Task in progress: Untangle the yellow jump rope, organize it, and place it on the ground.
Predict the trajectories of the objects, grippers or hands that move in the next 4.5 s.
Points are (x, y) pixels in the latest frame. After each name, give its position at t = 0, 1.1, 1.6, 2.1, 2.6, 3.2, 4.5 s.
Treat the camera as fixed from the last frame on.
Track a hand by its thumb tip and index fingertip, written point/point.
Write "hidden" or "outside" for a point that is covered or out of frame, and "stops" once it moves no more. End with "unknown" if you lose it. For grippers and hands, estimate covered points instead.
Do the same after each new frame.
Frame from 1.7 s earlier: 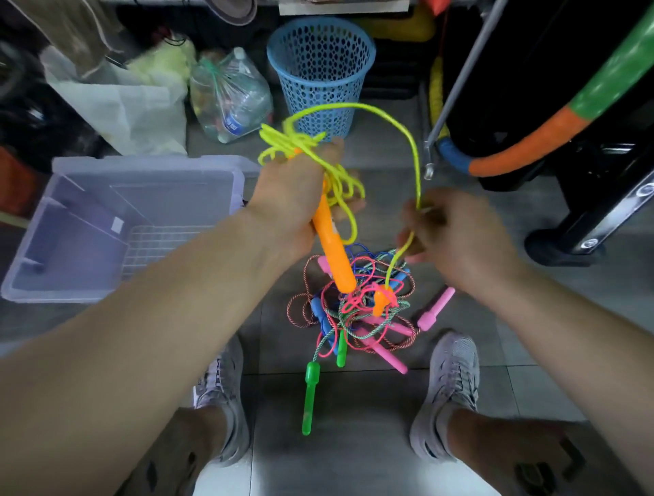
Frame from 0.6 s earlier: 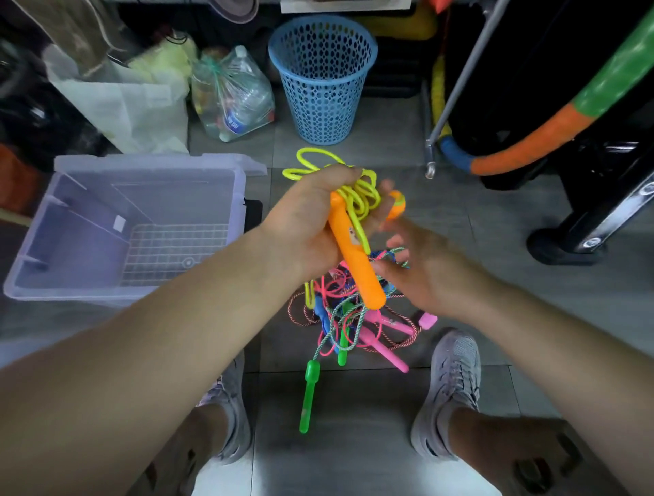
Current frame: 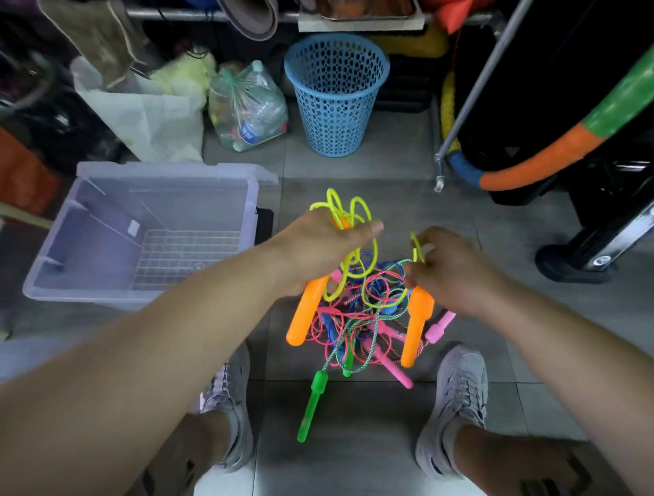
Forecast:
yellow jump rope with orange handles: (353, 256) (355, 274) (359, 281) (365, 266) (370, 275) (384, 257) (343, 240)
left hand: (389, 228)/(359, 252) (387, 208)/(398, 232) (394, 222)/(413, 228) (323, 157)/(343, 167) (363, 195)/(355, 208) (396, 215)/(417, 226) (333, 143)/(340, 110)
right hand: (408, 265)/(410, 252) (370, 230)/(365, 200) (369, 220)/(360, 227) (403, 229)/(405, 246) (369, 245)/(361, 239) (424, 177)/(443, 199) (361, 280)/(372, 290)

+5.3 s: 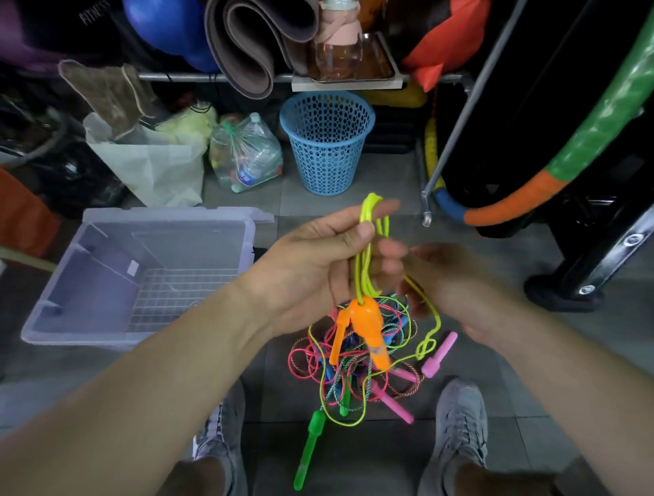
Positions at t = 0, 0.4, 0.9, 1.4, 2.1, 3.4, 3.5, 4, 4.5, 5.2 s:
yellow jump rope with orange handles: (368, 291) (339, 270) (371, 294) (381, 291) (365, 307) (341, 288) (357, 294) (374, 293) (338, 242) (343, 252)
left hand: (372, 236)/(402, 213) (329, 204)/(342, 198) (381, 272)/(405, 268) (383, 270)/(411, 270) (386, 258)/(397, 296) (348, 228)/(354, 238) (368, 254)/(367, 264) (393, 248)/(411, 265) (369, 236)/(367, 236) (356, 199)/(373, 188)
right hand: (388, 245)/(395, 282) (358, 314)/(369, 333) (420, 231)/(421, 241) (395, 232)/(405, 256) (380, 259)/(395, 268) (367, 333)/(397, 343) (388, 297)/(406, 313) (398, 235)/(404, 263) (365, 314)/(390, 331) (372, 266)/(388, 295)

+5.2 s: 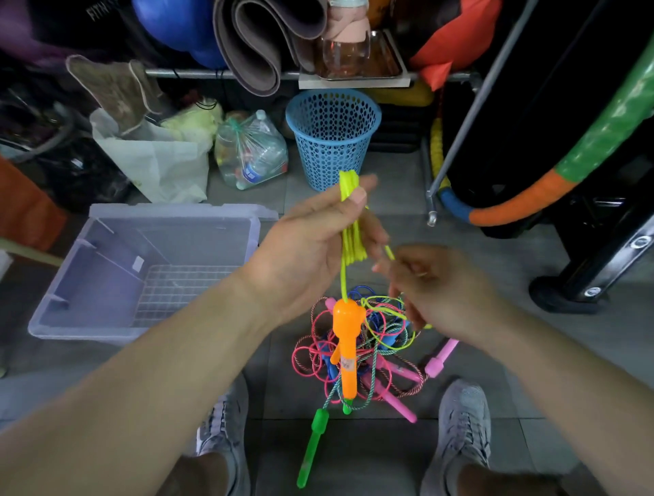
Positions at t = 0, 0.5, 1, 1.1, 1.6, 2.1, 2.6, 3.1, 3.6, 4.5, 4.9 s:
yellow jump rope with orange handles: (352, 251) (391, 262) (356, 233) (350, 228) (389, 268) (360, 231) (379, 261) (387, 270) (347, 234) (383, 295) (386, 282)
left hand: (367, 197)/(383, 186) (403, 293)/(407, 282) (342, 175)/(385, 185) (330, 168)/(363, 181) (407, 308)/(407, 289) (327, 159)/(374, 178) (411, 286)/(392, 291) (390, 240)/(422, 257) (356, 202)/(367, 213) (383, 256)/(388, 272) (381, 255)/(380, 268)
right hand: (380, 264)/(396, 294) (432, 228)/(427, 243) (380, 271)/(371, 290) (364, 295)/(362, 308) (420, 233)/(421, 247) (387, 270)/(381, 294) (415, 265)/(420, 278) (407, 232)/(407, 263) (360, 312)/(376, 330) (391, 255)/(410, 268) (403, 236)/(419, 244)

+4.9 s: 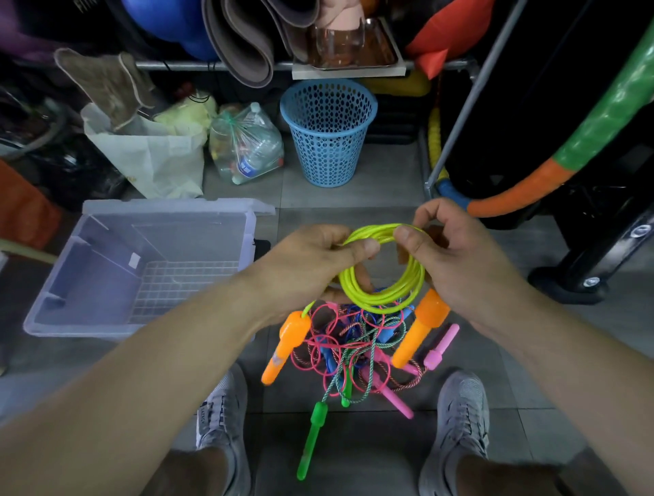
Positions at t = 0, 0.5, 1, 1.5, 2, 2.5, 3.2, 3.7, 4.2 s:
yellow jump rope with orange handles: (380, 274) (362, 266) (358, 273) (398, 310) (382, 268) (375, 257) (345, 236) (369, 250) (382, 254)
left hand: (374, 247)/(373, 260) (343, 238)/(345, 254) (339, 241)/(344, 254) (387, 279)/(377, 305) (365, 240)/(364, 264) (355, 227)/(361, 237) (319, 215)/(322, 240) (346, 229)/(356, 240) (365, 247)/(366, 260)
right hand: (397, 228)/(413, 236) (397, 239)/(412, 255) (428, 226)/(425, 242) (439, 210)/(433, 227) (359, 281)/(364, 265) (372, 276)/(360, 264) (424, 211)/(427, 213) (443, 203)/(441, 192) (455, 193)/(451, 195)

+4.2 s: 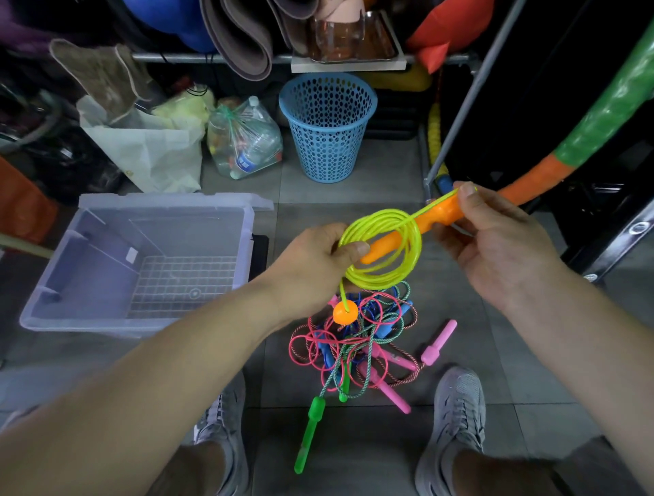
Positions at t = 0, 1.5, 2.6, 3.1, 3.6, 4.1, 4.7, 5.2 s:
yellow jump rope with orange handles: (381, 248) (377, 239) (373, 244) (397, 240) (414, 235) (386, 237) (379, 247) (376, 228)
left hand: (363, 241)/(364, 255) (366, 219)/(360, 234) (361, 224)/(364, 224) (367, 292)/(361, 278) (347, 269)/(337, 258) (318, 197)/(317, 204) (343, 218)/(343, 210) (369, 237)/(364, 223)
right hand: (455, 188)/(451, 189) (363, 265)/(360, 238) (360, 275)/(367, 254) (408, 209)/(407, 235) (425, 206)/(428, 227) (391, 229)/(406, 245) (385, 242)/(381, 241) (391, 224)/(381, 224)

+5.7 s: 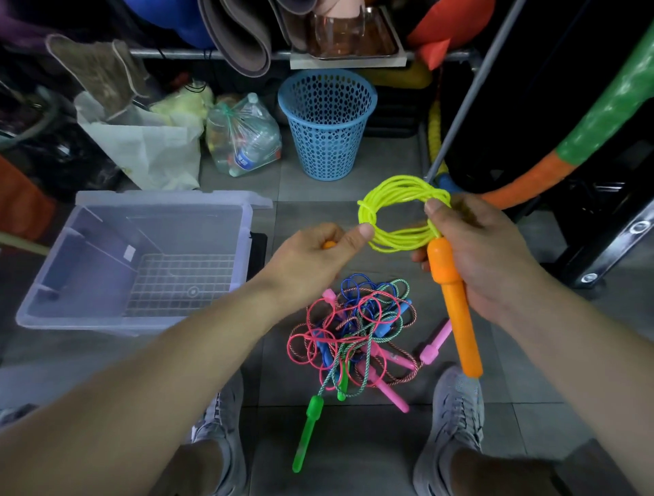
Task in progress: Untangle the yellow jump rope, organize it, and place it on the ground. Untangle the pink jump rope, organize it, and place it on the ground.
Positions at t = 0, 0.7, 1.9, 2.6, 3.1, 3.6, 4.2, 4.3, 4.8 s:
yellow jump rope with orange handles: (404, 218) (433, 241) (444, 261) stops
pink jump rope: (336, 341) (336, 341) (336, 341) (336, 341) (382, 287) (363, 270) hidden hidden outside
left hand: (374, 224)/(340, 260) (407, 242)/(415, 262) (435, 276)/(433, 269) (396, 286)/(396, 284) (357, 335)/(346, 329) (354, 315)/(350, 319) (336, 276)/(347, 292) (336, 271)/(350, 287) (365, 320)/(332, 266)
right hand: (426, 200)/(424, 208) (439, 240)/(440, 238) (450, 273)/(460, 261) (422, 307)/(420, 302) (372, 328)/(375, 312) (355, 291)/(359, 303) (355, 267)/(364, 281) (346, 263)/(358, 282) (359, 253)/(350, 284)

